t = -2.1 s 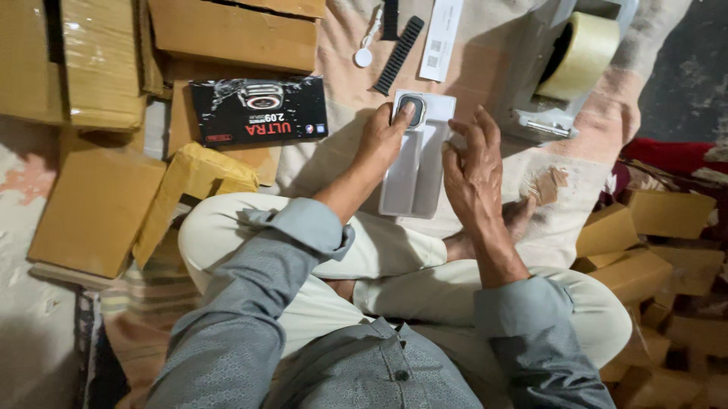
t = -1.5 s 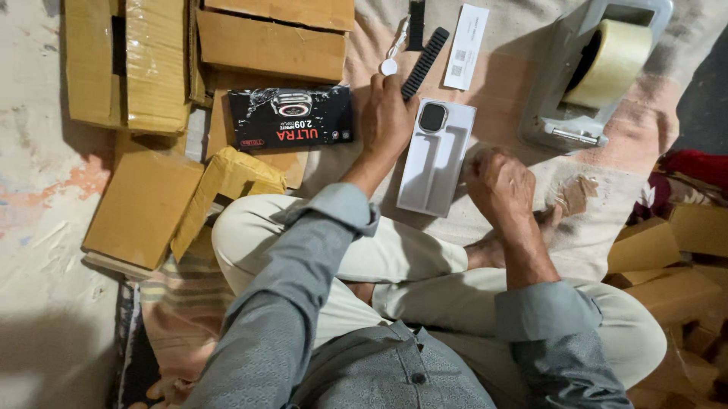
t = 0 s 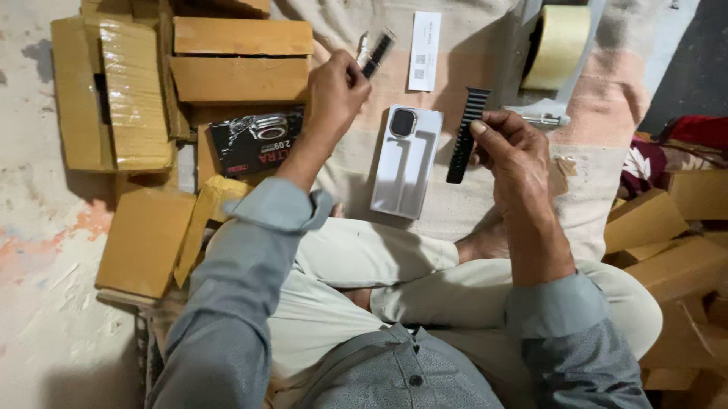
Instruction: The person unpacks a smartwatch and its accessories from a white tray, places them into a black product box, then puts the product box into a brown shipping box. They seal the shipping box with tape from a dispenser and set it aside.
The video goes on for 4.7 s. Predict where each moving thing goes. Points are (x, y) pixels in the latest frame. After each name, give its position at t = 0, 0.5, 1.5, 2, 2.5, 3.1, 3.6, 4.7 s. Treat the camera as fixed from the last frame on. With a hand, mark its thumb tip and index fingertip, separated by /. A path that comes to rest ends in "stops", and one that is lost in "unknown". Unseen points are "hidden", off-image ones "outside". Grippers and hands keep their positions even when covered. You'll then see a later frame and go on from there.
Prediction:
long black watch strap: (466, 135) (413, 172) (431, 153) (423, 152) (422, 158) (406, 165) (412, 168) (397, 177)
short black buckle strap: (378, 55) (394, 154) (388, 126) (361, 130) (372, 136) (360, 125) (365, 127) (390, 143)
left hand: (363, 77)/(358, 76) (391, 137)/(403, 132) (381, 129)/(393, 125) (357, 113)/(391, 127) (364, 118)/(398, 133) (353, 112)/(381, 115) (360, 115)/(380, 114) (389, 133)/(393, 134)
right hand: (478, 124)/(478, 118) (422, 161)/(423, 160) (432, 140)/(431, 130) (437, 139)/(422, 119) (428, 144)/(419, 142) (424, 160)/(428, 157) (432, 166)/(436, 169) (413, 160)/(419, 166)

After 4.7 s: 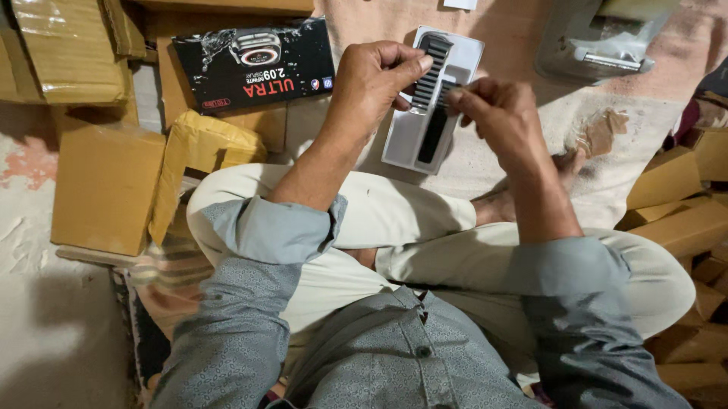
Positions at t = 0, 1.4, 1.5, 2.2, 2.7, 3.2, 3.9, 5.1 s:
white packaging tray: (432, 105) (438, 96) (448, 89) (456, 89) stops
long black watch strap: (438, 123) (440, 136) (451, 130) stops
short black buckle strap: (429, 75) (455, 90) (464, 83) (457, 85) (469, 93) stops
white charging cable: outside outside outside outside outside (439, 64) (443, 86) (426, 116)
white paper leaflet: (460, 3) (460, 3) (460, 3) (460, 3) (460, 3) (460, 3) (460, 3) (485, 37)
left hand: (427, 61)/(428, 63) (413, 97)/(400, 76) (413, 95)/(406, 75) outside (360, 14)/(354, 13) (421, 59)/(421, 61) (436, 82)/(428, 90) (449, 75)/(440, 78)
right hand: (450, 99)/(454, 107) (452, 108)/(476, 99) (458, 105)/(481, 98) (500, 80)/(495, 84) (471, 68)/(477, 49) (437, 90)/(440, 88) (439, 106)/(436, 126) (527, 38)/(510, 34)

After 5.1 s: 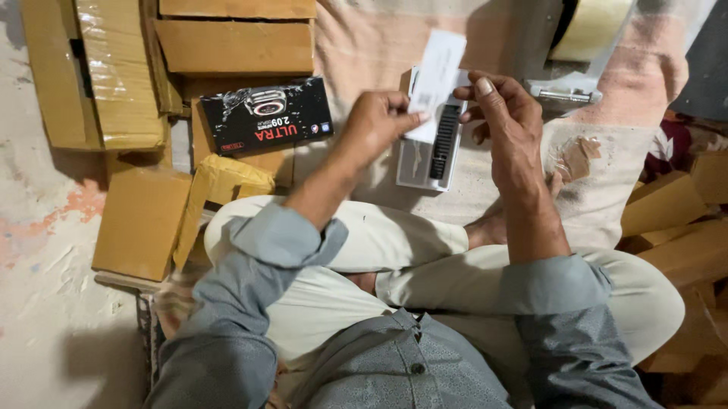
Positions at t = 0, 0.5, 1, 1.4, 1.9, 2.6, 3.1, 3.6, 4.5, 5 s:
white paper leaflet: (435, 86) (410, 110) (392, 107) (404, 143) (404, 139) (410, 145) (424, 136) (424, 136) hidden hidden
black smartwatch box lid: (267, 116) (267, 116) (267, 116) (267, 116) (267, 116) (264, 115) (351, 122) (407, 118) (430, 112) (455, 107)
left hand: (426, 115)/(419, 118) (395, 101)/(390, 92) (404, 101)/(386, 78) (418, 131)/(407, 126) (421, 127)/(403, 127) (286, 119)/(290, 68) (324, 98)/(385, 100) (438, 114)/(371, 83) (465, 108)/(407, 72) (411, 109)/(386, 90)
right hand: (483, 82)/(471, 79) (448, 122)/(452, 118) (415, 145)/(418, 150) (432, 141)/(436, 145) (438, 138)/(448, 134) (445, 133)/(454, 135) (477, 110)/(471, 116) (467, 120)/(455, 116) (463, 112)/(451, 118) (481, 103)/(472, 97)

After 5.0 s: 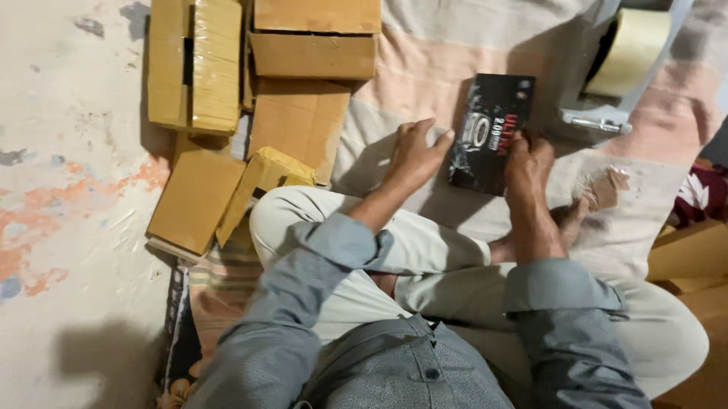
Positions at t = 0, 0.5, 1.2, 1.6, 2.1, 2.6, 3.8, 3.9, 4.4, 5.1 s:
black smartwatch box lid: (493, 134) (488, 133) (490, 136) (529, 132) (596, 105) (554, 126) (521, 115) (516, 118) (503, 127) (463, 159)
brown cardboard shipping box: (315, 34) (315, 34) (324, 27) (409, 88) (467, 128) (456, 152) (463, 145) (460, 143) (457, 132) (466, 147)
left hand: (452, 132)/(430, 114) (359, 86)/(342, 103) (302, 43)/(295, 55) (382, 90)/(372, 105) (443, 111)/(447, 88) (462, 189)/(466, 159) (430, 124)/(442, 84) (441, 116)/(442, 89) (448, 110)/(444, 64) (411, 163)/(418, 125)
right hand: (516, 134)/(508, 129) (493, 142)/(510, 135) (494, 147)/(502, 141) (556, 156)/(546, 130) (619, 144)/(599, 125) (579, 147)/(541, 151) (557, 132)/(530, 124) (555, 132)/(523, 124) (539, 136)/(515, 140) (495, 150)/(490, 164)

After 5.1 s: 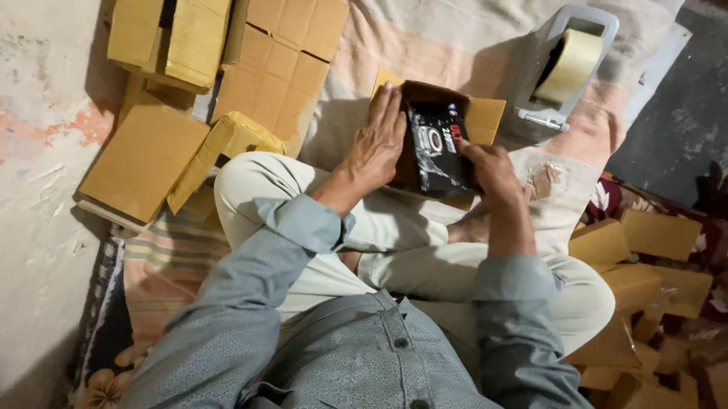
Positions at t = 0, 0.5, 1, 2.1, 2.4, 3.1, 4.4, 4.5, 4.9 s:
left hand: (388, 147)/(398, 110) (411, 193)/(430, 151) (405, 185)/(432, 153) (430, 179)/(421, 168) (439, 182)/(435, 86) (426, 141)/(439, 96) (421, 154)/(439, 118) (419, 155)/(438, 118) (434, 145)/(437, 101)
right hand: (464, 143)/(458, 157) (447, 141)/(444, 150) (445, 168)/(452, 165) (432, 207)/(441, 199) (451, 191)/(484, 165) (422, 188)/(456, 152) (454, 181)/(469, 159) (455, 180)/(467, 160) (430, 201)/(475, 155)

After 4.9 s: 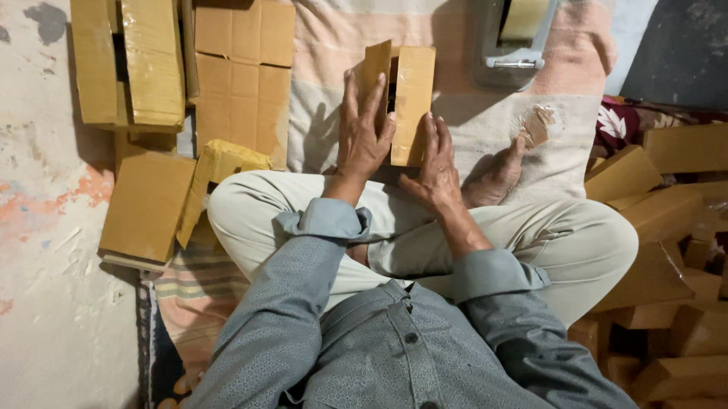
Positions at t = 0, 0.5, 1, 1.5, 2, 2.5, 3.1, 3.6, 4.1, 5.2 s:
brown cardboard shipping box: (398, 105) (398, 102) (403, 97) (400, 97) (401, 97) (413, 63) (411, 66) (410, 65) (414, 62) (414, 60)
strip of clear tape: hidden hidden hidden hidden hidden hidden (505, 53) (499, 70) (506, 69) (507, 93)
left hand: (393, 116)/(380, 72) (405, 116)/(391, 81) (423, 126)/(398, 84) (439, 141)/(407, 88) (435, 143)/(407, 95) (449, 121)/(427, 54) (474, 79)/(438, 32) (475, 80)/(435, 33) (481, 73)/(447, 72) (469, 71)/(445, 44)
right hand: (409, 172)/(438, 115) (411, 165)/(432, 120) (413, 161)/(433, 126) (425, 163)/(430, 126) (447, 158)/(451, 136) (500, 132)/(503, 114) (510, 39)/(511, 55) (503, 90)/(499, 106) (505, 93)/(502, 106) (494, 118)/(516, 117)

